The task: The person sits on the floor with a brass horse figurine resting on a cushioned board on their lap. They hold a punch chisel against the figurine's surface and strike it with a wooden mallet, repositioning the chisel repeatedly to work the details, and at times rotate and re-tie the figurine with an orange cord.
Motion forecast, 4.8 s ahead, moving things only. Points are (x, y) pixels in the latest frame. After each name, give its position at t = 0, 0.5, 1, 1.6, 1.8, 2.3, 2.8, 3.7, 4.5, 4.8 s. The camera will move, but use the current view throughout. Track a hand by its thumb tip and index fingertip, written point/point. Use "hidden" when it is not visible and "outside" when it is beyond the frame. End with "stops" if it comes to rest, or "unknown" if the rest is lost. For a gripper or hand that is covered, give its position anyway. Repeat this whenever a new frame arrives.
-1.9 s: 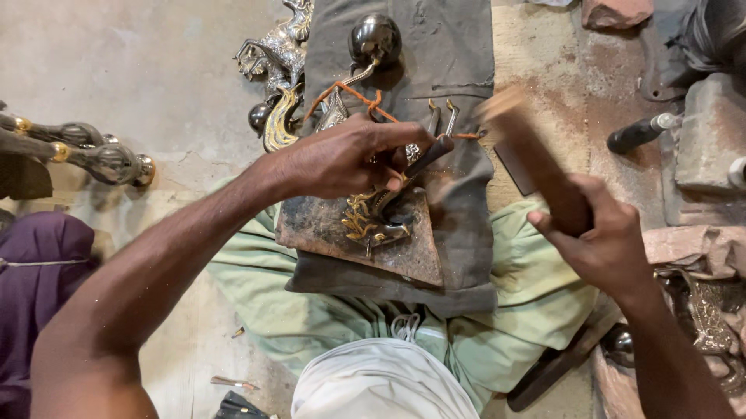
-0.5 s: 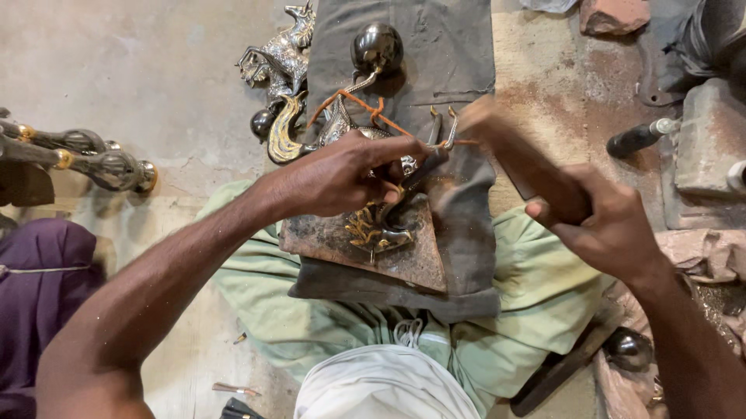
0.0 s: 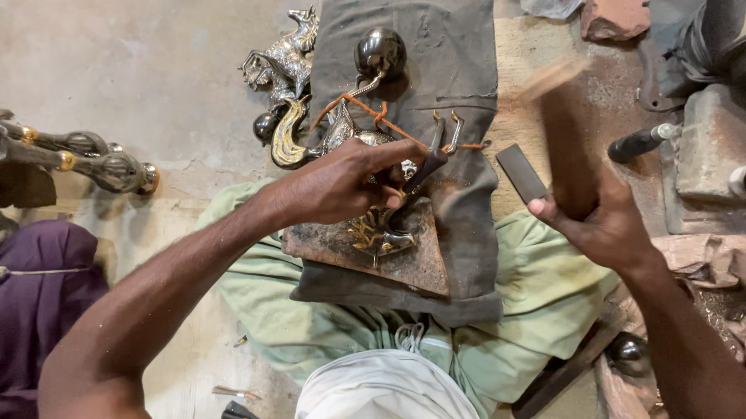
wooden mallet stick: (568, 142) (540, 146) (506, 167) (573, 117) (553, 119) (538, 173) (517, 245) (587, 207) (545, 186) (610, 170)
dark punch chisel: (422, 173) (419, 178) (415, 183) (413, 178) (413, 176) (391, 125) (463, 166) (471, 176) (464, 170) (466, 167)
left hand: (400, 200)/(435, 163) (395, 205)/(425, 157) (392, 206)/(420, 167) (391, 206)/(417, 159) (389, 205)/(411, 165) (386, 169)/(397, 119) (428, 189)/(468, 152) (429, 175)/(488, 155) (423, 178)/(479, 149) (427, 177)/(479, 145)
right hand: (535, 205)/(559, 177) (528, 209)/(549, 176) (535, 209)/(538, 181) (520, 191)/(535, 183) (522, 193)/(542, 175) (513, 236)/(538, 216) (495, 286)/(514, 255) (535, 259)/(569, 226) (544, 245)/(561, 199) (552, 228)/(583, 191)

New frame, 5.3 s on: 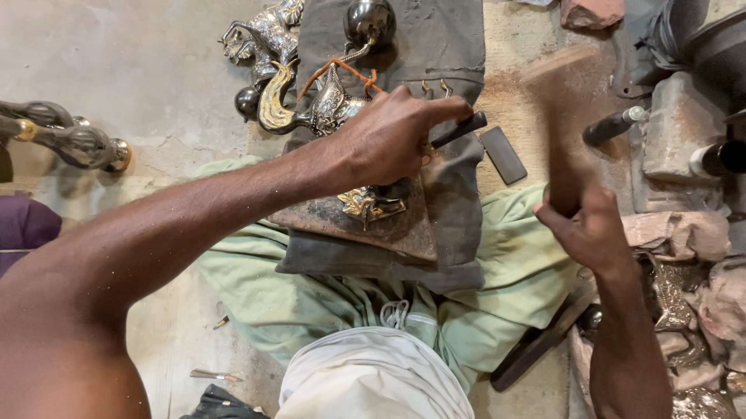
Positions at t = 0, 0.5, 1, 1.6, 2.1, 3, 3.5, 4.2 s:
wooden mallet stick: (564, 140) (532, 139) (558, 118) (611, 80) (635, 61) (542, 111) (543, 104) (516, 118)
dark punch chisel: (457, 132) (449, 127) (445, 125) (442, 124) (436, 121) (430, 121) (425, 119) (415, 122)
left hand: (416, 142)/(468, 109) (418, 149)/(462, 106) (408, 143)/(457, 99) (410, 150)/(451, 94) (402, 144)/(446, 88) (389, 142)/(437, 91) (385, 144)/(432, 86) (390, 146)/(424, 89)
right hand: (536, 207)/(552, 180) (548, 195)/(559, 150) (547, 177)/(570, 137) (561, 164)/(586, 122) (562, 156)/(581, 129) (577, 144)/(578, 111) (581, 141)/(579, 104) (577, 159)/(569, 113)

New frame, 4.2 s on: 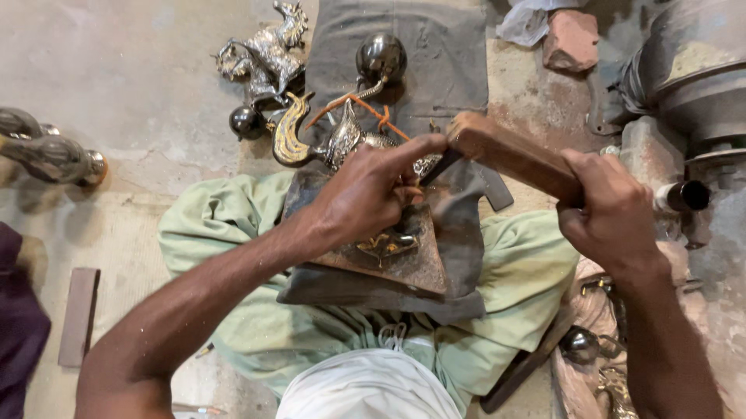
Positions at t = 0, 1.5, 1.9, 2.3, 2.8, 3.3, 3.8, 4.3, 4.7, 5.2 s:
wooden mallet stick: (520, 161) (517, 151) (601, 89) (527, 112) (524, 105) (519, 108) (533, 107) (552, 206) (515, 259) (536, 245)
dark punch chisel: (438, 168) (424, 166) (421, 166) (416, 161) (407, 163) (406, 164) (407, 164) (353, 95) (466, 152) (481, 184)
left hand: (411, 188)/(449, 139) (407, 192)/(431, 142) (404, 193)/(426, 141) (401, 191)/(417, 134) (397, 195)/(408, 135) (398, 198)/(407, 136) (398, 200)/(404, 137) (371, 146)/(366, 87) (440, 184)/(470, 143) (443, 193)/(493, 171)
right hand: (575, 201)/(571, 161) (579, 185)/(566, 145) (563, 168)/(576, 128) (567, 161)/(570, 112) (569, 150)/(560, 105) (566, 155)/(554, 106) (566, 172)/(564, 127) (518, 261)/(538, 246) (483, 292)/(506, 260) (501, 281)/(529, 252)

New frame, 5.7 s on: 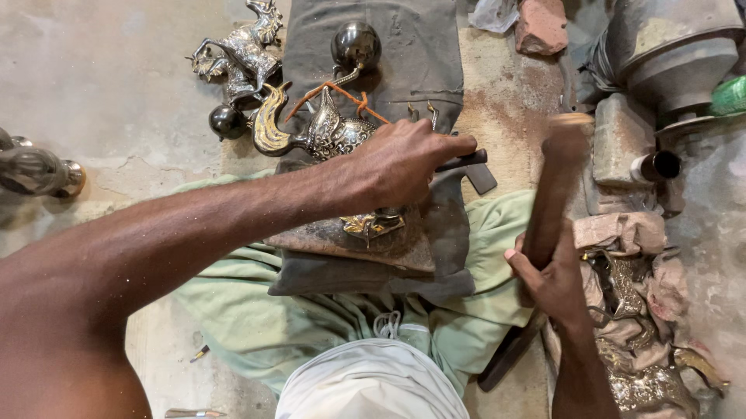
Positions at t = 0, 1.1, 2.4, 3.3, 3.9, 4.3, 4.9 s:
wooden mallet stick: (550, 204) (536, 184) (532, 152) (556, 107) (524, 132) (523, 158) (502, 332)
dark punch chisel: (459, 162) (452, 152) (437, 141) (426, 137) (422, 138) (422, 141) (221, 133)
left hand: (423, 170)/(473, 143) (416, 168)/(463, 136) (406, 163)/(444, 123) (400, 162)/(432, 119) (400, 163)/(428, 121) (393, 158)/(428, 115) (263, 162)/(235, 124)
right hand: (511, 251)/(537, 222) (516, 240)/(534, 207) (547, 205)/(559, 164) (546, 176)/(566, 130) (544, 182)/(547, 143) (546, 200)/(547, 164) (482, 301)/(479, 271)

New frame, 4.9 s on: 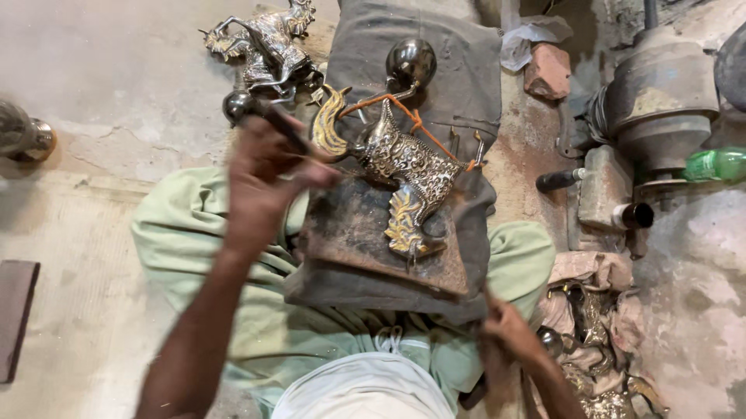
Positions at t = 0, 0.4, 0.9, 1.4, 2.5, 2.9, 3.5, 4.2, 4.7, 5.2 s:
wooden mallet stick: (494, 355) (598, 233) (559, 216) (571, 194) (580, 255) (539, 274) (588, 271) (445, 356) stops
dark punch chisel: (286, 130) (424, 155) (410, 157) (411, 156) (383, 184) (375, 192) (322, 164) (253, 125) (270, 128) (277, 123)
left hand: (324, 168)/(300, 124) (404, 169)/(430, 135) (399, 171)/(423, 132) (390, 174)/(418, 141) (374, 196)/(386, 176) (372, 204)/(385, 186) (379, 191)/(376, 182) (285, 145)/(281, 149) (322, 158)/(290, 146) (327, 158)/(296, 141)
right hand: (479, 324)/(474, 293) (548, 278)/(583, 251) (554, 238)/(584, 186) (548, 236)/(571, 196) (544, 245)/(555, 209) (542, 250)/(542, 214) (542, 250)/(550, 216) (480, 268)/(483, 259) (470, 157)/(468, 154) (508, 134)/(508, 133)

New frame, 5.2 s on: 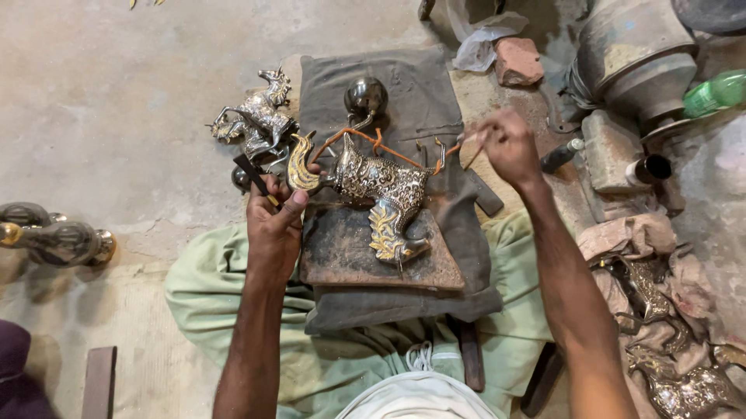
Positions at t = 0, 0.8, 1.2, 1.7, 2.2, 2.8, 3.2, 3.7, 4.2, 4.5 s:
dark punch chisel: (255, 178) (255, 175) (258, 173) (259, 171) (257, 173) (258, 175) (257, 169) (319, 94) (465, 84) (481, 152)
brass horse figurine with ball: (375, 182) (375, 182) (375, 182) (375, 182) (375, 182) (377, 179) (376, 176) (407, 155) (388, 168) (378, 178)
orange cord: (378, 143) (380, 146) (380, 147) (383, 145) (382, 144) (395, 125) (328, 69) (365, 66) stops
left hand: (304, 195)/(276, 188) (303, 196)/(276, 187) (305, 193)/(277, 184) (307, 192)/(278, 181) (304, 195)/(277, 184) (306, 197)/(277, 185) (304, 188)/(277, 179) (373, 134)/(347, 124) (447, 131)/(433, 120) (455, 187)/(448, 159)
right hand: (481, 128)/(480, 127) (428, 125)/(432, 123) (421, 106)/(427, 110) (499, 115)/(493, 111) (451, 52)/(444, 50) (528, 60)/(532, 59) (417, 13)/(423, 6) (428, 125)/(410, 125) (429, 166)/(424, 138) (466, 86)/(463, 71)

